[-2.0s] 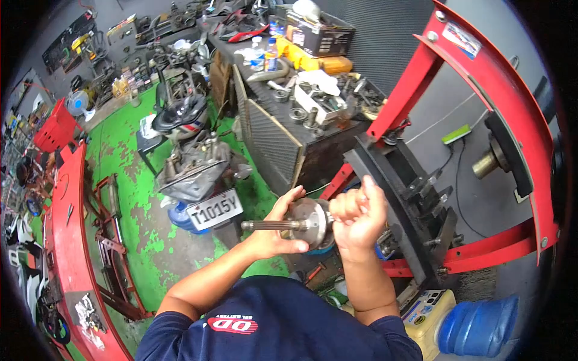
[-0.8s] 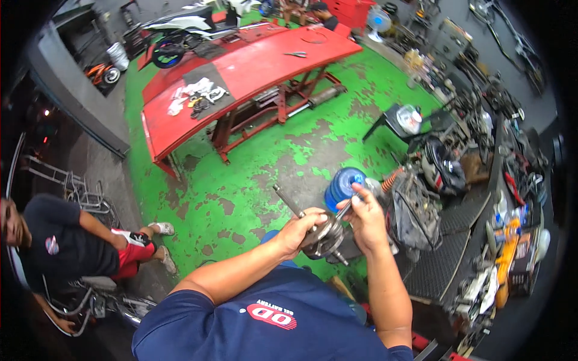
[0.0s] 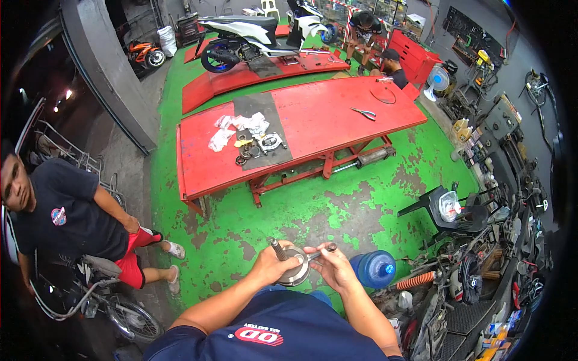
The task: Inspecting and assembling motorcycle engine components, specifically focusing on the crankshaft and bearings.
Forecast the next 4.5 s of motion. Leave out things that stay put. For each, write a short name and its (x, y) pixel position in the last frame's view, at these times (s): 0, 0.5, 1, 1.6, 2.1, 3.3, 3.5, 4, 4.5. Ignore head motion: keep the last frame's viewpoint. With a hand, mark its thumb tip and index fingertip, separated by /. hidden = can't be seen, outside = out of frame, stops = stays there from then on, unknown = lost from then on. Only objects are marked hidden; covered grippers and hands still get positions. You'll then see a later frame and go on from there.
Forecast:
steel crankshaft with connecting rod: (292, 265) (285, 201) (281, 168) (280, 165) (277, 162) (272, 134) stops
red and white bearing box: (240, 123) (240, 123) (240, 123) (240, 123) (240, 123) (257, 100) (275, 110) (278, 111) (299, 131)
left hand: (299, 261)/(295, 250) (288, 187)/(286, 192) (280, 154)/(284, 160) (274, 155)/(266, 169) (240, 130)/(238, 127) (258, 103)/(255, 99) (278, 119)/(270, 108) (284, 121)/(274, 104) (299, 135)/(294, 125)
right hand: (325, 249)/(321, 246) (308, 182)/(302, 187) (294, 152)/(293, 158) (290, 153)/(288, 159) (293, 150)/(291, 158) (297, 122)/(295, 127) (280, 107)/(279, 111) (289, 105)/(284, 108) (309, 123)/(297, 127)

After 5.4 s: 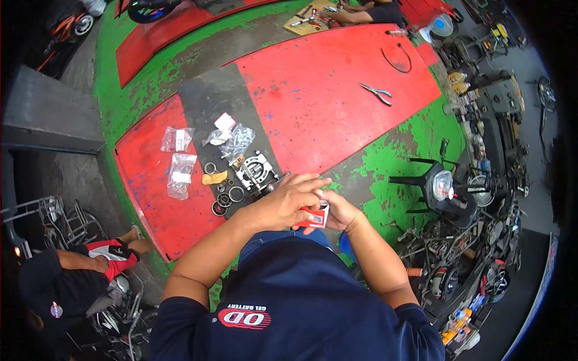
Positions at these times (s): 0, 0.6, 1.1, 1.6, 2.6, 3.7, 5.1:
red and white bearing box: (312, 215) (313, 192) (329, 176) (351, 175) (324, 174) (321, 179) (296, 138)
clear plastic bearing bag: hidden hidden hidden hidden (309, 177) (294, 187) (261, 176)
steel ball bearing: hidden hidden hidden hidden hidden (291, 189) (257, 181)
left hand: (311, 216)/(314, 209) (297, 202)/(298, 199) (314, 195)/(318, 186) (341, 198)/(338, 187) (308, 184)/(304, 172) (293, 194)/(286, 188) (269, 186)/(257, 163)
right hand: (316, 188)/(295, 200) (328, 175)/(302, 173) (348, 162)/(327, 154) (371, 162)/(348, 153) (334, 149)/(329, 178) (322, 158)/(323, 186) (265, 183)/(274, 173)

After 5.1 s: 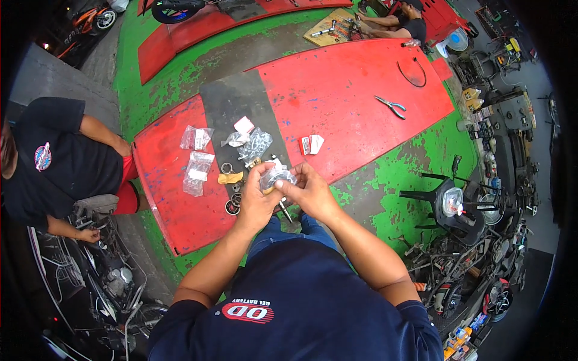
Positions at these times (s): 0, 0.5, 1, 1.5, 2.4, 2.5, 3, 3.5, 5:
clear plastic bearing bag: (276, 177) (269, 176) (270, 183) (282, 193) (298, 194) (301, 195) (294, 178) (318, 169) (311, 165)
steel ball bearing: (272, 181) (267, 182) (268, 189) (279, 200) (299, 200) (300, 202) (322, 204) (342, 180) (317, 165)
small yellow-brown paper: hidden (260, 186) (260, 188) (275, 199) (305, 191) (306, 192) (329, 201) (350, 177) (333, 148)
left hand: (283, 187)/(274, 165) (264, 168)/(264, 167) (256, 165)/(270, 172) (274, 174)/(275, 187) (292, 188)/(291, 188) (299, 193)/(297, 191) (286, 169)/(284, 169) (312, 165)/(311, 160) (251, 181)/(248, 183)
right hand: (280, 183)/(289, 175) (287, 171)/(290, 177) (289, 172)/(288, 176) (297, 181)/(283, 180) (309, 174)/(289, 181) (314, 174)/(291, 184) (331, 197)/(320, 188) (343, 176)/(340, 173) (341, 160)/(350, 149)

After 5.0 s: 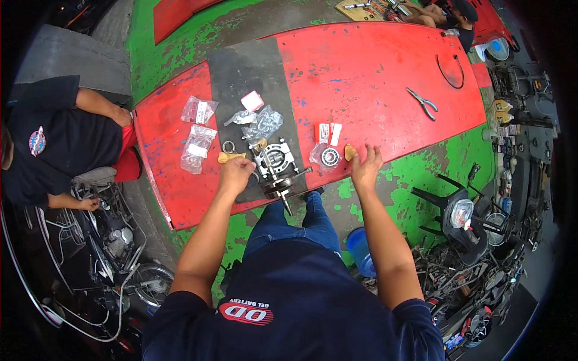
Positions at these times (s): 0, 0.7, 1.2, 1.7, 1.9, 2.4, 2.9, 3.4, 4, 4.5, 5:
red and white bearing box: (252, 101) (252, 101) (255, 91) (264, 166) (263, 186) (274, 182) (280, 190) (285, 192) (296, 183) (297, 195) (303, 198)
small yellow-brown paper: (350, 153) (338, 157) stops
left hand: (254, 164)/(251, 166) (238, 111)/(233, 104) (257, 101)/(250, 89) (244, 160)/(288, 140) (245, 183)/(285, 155) (247, 149)/(300, 162) (270, 153)/(300, 171) (270, 150)/(306, 166) (270, 144)/(308, 162) (290, 181)/(292, 163) (293, 209)/(297, 175)
right hand: (358, 155)/(370, 144) (336, 206)/(336, 199) (343, 215)/(344, 209) (279, 187)/(290, 149) (272, 199)/(281, 161) (281, 190)/(295, 175) (290, 196)/(301, 187) (295, 206)/(298, 196) (306, 184)/(312, 169) (317, 175)/(317, 171) (313, 182)/(305, 177)

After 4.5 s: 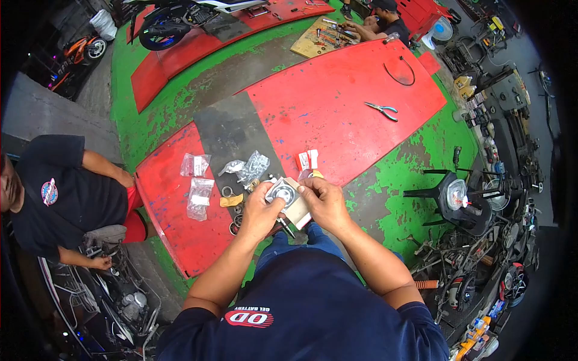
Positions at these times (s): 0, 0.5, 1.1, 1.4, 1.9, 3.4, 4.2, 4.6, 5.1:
red and white bearing box: (291, 204) (297, 211) (308, 215) (309, 213) (269, 170) (248, 148) stops
clear plastic bearing bag: (282, 192) hidden hidden hidden (321, 206) (308, 207) (312, 212) (309, 205) (306, 207)
steel ball bearing: (283, 194) hidden hidden hidden (321, 207) (306, 211) (314, 218) (310, 212) (309, 211)
left hand: (283, 198)/(282, 186) (292, 224)/(289, 196) (312, 229)/(308, 200) (310, 229)/(311, 200) (282, 180)/(263, 159) (303, 208)/(300, 197) (301, 203)/(299, 201) (297, 201)/(299, 208) (289, 204)/(295, 205)
right hand: (303, 187)/(302, 185) (304, 200)/(297, 198) (309, 199)/(296, 204) (311, 193)/(293, 200) (322, 201)/(314, 196) (313, 207)/(308, 198) (317, 201)/(312, 197) (314, 218)/(313, 198) (318, 212)/(315, 203)

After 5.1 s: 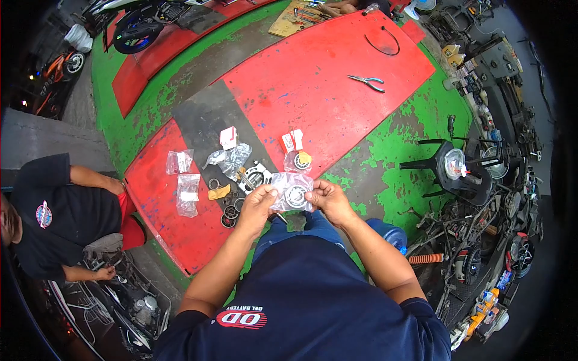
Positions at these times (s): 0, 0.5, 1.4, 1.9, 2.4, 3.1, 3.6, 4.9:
clear plastic bearing bag: (292, 191) (288, 211) (324, 168) (321, 144) stops
steel ball bearing: (295, 196) (282, 214) (267, 206) (254, 221) (252, 234) (302, 186) (308, 161) (310, 160)
left hand: (274, 191)/(281, 190) (272, 191)/(289, 198) (259, 189)/(278, 188) (245, 202)/(266, 196) (249, 216)/(262, 211) (273, 203)/(289, 211) (236, 217)/(242, 218) (203, 168)/(201, 172)
right hand: (305, 196)/(301, 186) (298, 208)/(298, 204) (337, 165)/(337, 165) (314, 170)/(315, 168) (302, 167)/(305, 160) (292, 198)/(294, 178) (302, 169)/(306, 155) (356, 215)/(360, 212)

